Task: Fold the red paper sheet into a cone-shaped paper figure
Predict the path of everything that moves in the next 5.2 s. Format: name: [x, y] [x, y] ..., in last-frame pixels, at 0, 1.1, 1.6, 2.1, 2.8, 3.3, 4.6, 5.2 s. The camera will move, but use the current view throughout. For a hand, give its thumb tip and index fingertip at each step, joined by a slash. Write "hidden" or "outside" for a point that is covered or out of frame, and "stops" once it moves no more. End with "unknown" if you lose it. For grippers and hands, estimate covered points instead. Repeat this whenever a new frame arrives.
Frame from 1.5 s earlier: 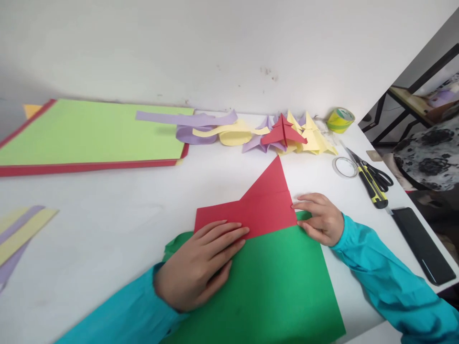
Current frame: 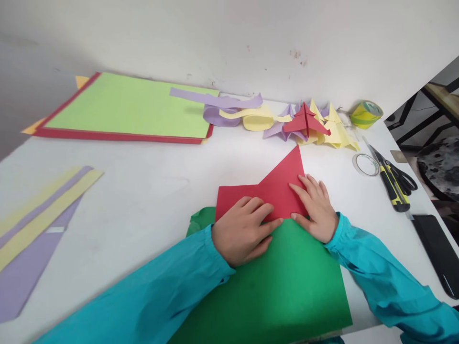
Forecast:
red paper sheet: [268, 194] [269, 193] [268, 194] [268, 193] [271, 198] [279, 194] [294, 184] [275, 194]
left hand: [272, 235]/[284, 221] [272, 234]/[284, 219] [275, 222]/[276, 218] [278, 223]/[279, 219] [275, 237]/[280, 227] [262, 219]/[266, 216] [231, 191]/[236, 191] [254, 223]/[264, 216]
right hand: [291, 213]/[290, 185] [297, 213]/[294, 193] [293, 213]/[289, 211] [288, 219]/[281, 218] [295, 230]/[285, 226] [303, 219]/[293, 217] [317, 205]/[311, 201] [299, 215]/[294, 214]

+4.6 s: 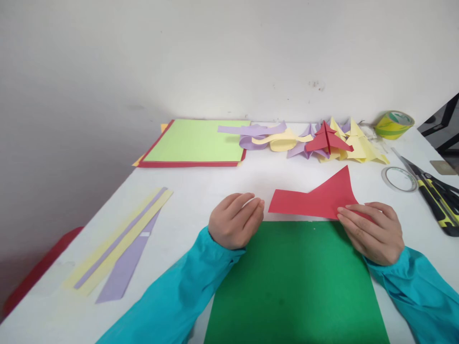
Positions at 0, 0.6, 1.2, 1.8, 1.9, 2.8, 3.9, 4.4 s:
red paper sheet: [319, 201] [301, 211] [295, 201] [296, 206] [301, 209] [307, 223] [289, 215] [320, 214]
left hand: [263, 207]/[267, 208] [283, 239]/[292, 232] [275, 226]/[282, 224] [281, 236]/[290, 229] [284, 244]/[294, 236] [290, 275]/[302, 267] [330, 257]/[334, 255] [298, 215]/[299, 211]
right hand: [344, 223]/[338, 219] [326, 233]/[320, 231] [341, 217]/[337, 214] [328, 229]/[325, 218] [332, 229]/[324, 221] [321, 252]/[316, 237] [343, 264]/[327, 253] [374, 239]/[368, 231]

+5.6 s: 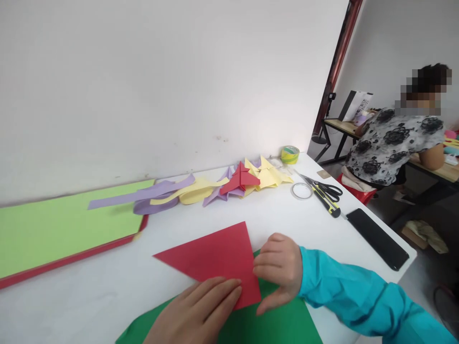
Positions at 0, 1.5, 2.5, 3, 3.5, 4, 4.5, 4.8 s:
red paper sheet: [219, 265] [226, 266] [228, 263] [228, 264] [228, 262] stops
yellow and black utility knife: [324, 198] [277, 230] [296, 218] [290, 226] [281, 237] [282, 244] [285, 249] [284, 250]
left hand: [218, 308]/[244, 294] [231, 292]/[232, 254] [230, 288]/[232, 254] [232, 289]/[232, 253] [233, 289]/[231, 251] [234, 291]/[244, 259] unknown
right hand: [250, 317]/[256, 275] [294, 233]/[283, 221] [296, 217]/[298, 220] [294, 239]/[299, 227] [289, 242]/[284, 229] [292, 247]/[282, 236] [296, 250]/[284, 241] [297, 248]/[284, 241]

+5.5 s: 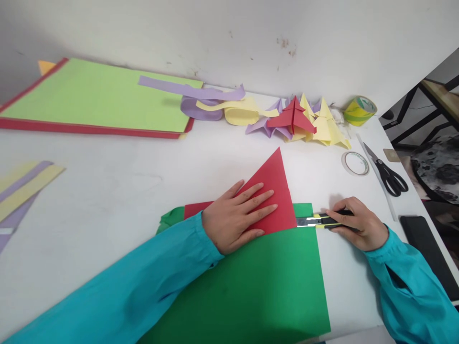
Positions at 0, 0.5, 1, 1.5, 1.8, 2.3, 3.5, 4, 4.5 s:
yellow and black utility knife: [321, 221] [324, 222] [321, 222] [324, 223] [322, 222] [323, 224] [315, 226] stops
right hand: [335, 227]/[323, 212] [337, 228]/[325, 213] [334, 228]/[322, 214] [338, 230]/[326, 217] [334, 228]/[323, 215] [336, 231]/[324, 216] [329, 234]/[316, 217] [324, 233]/[313, 217] [328, 235]/[315, 218]

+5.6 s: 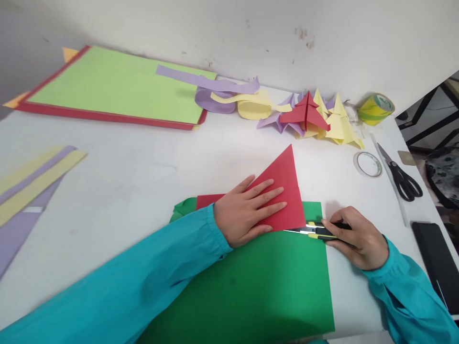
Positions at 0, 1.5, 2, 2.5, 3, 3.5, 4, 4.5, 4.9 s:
red paper sheet: hidden [270, 196] [270, 196] [271, 197] [275, 196] [287, 197] stops
yellow and black utility knife: [318, 230] [313, 234] [309, 236] [304, 236] [310, 233] [322, 227] [318, 229] [317, 231] [311, 233]
right hand: [330, 240]/[319, 222] [325, 242]/[314, 225] [322, 244]/[310, 227] [318, 245]/[305, 227] [323, 239]/[313, 224] [331, 234]/[323, 219] [327, 236]/[320, 220] [331, 239]/[320, 222] [322, 240]/[313, 224]

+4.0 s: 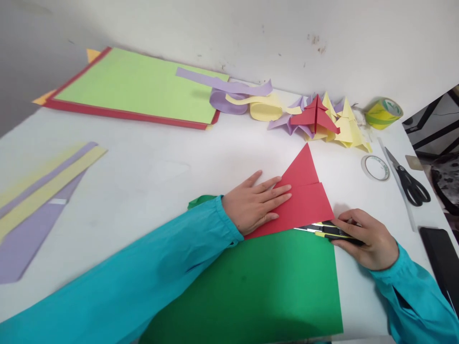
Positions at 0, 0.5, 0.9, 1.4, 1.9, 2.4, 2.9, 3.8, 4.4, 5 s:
yellow and black utility knife: [326, 230] [326, 232] [320, 233] [314, 234] [310, 236] [308, 238] [300, 251] [345, 196] [342, 220] [308, 236]
right hand: [336, 237]/[328, 221] [339, 240]/[329, 223] [331, 241]/[322, 224] [327, 244]/[317, 225] [323, 246]/[313, 226] [322, 247]/[311, 228] [317, 255]/[304, 236] [352, 207]/[353, 193] [350, 227]/[344, 211] [318, 248]/[314, 228]

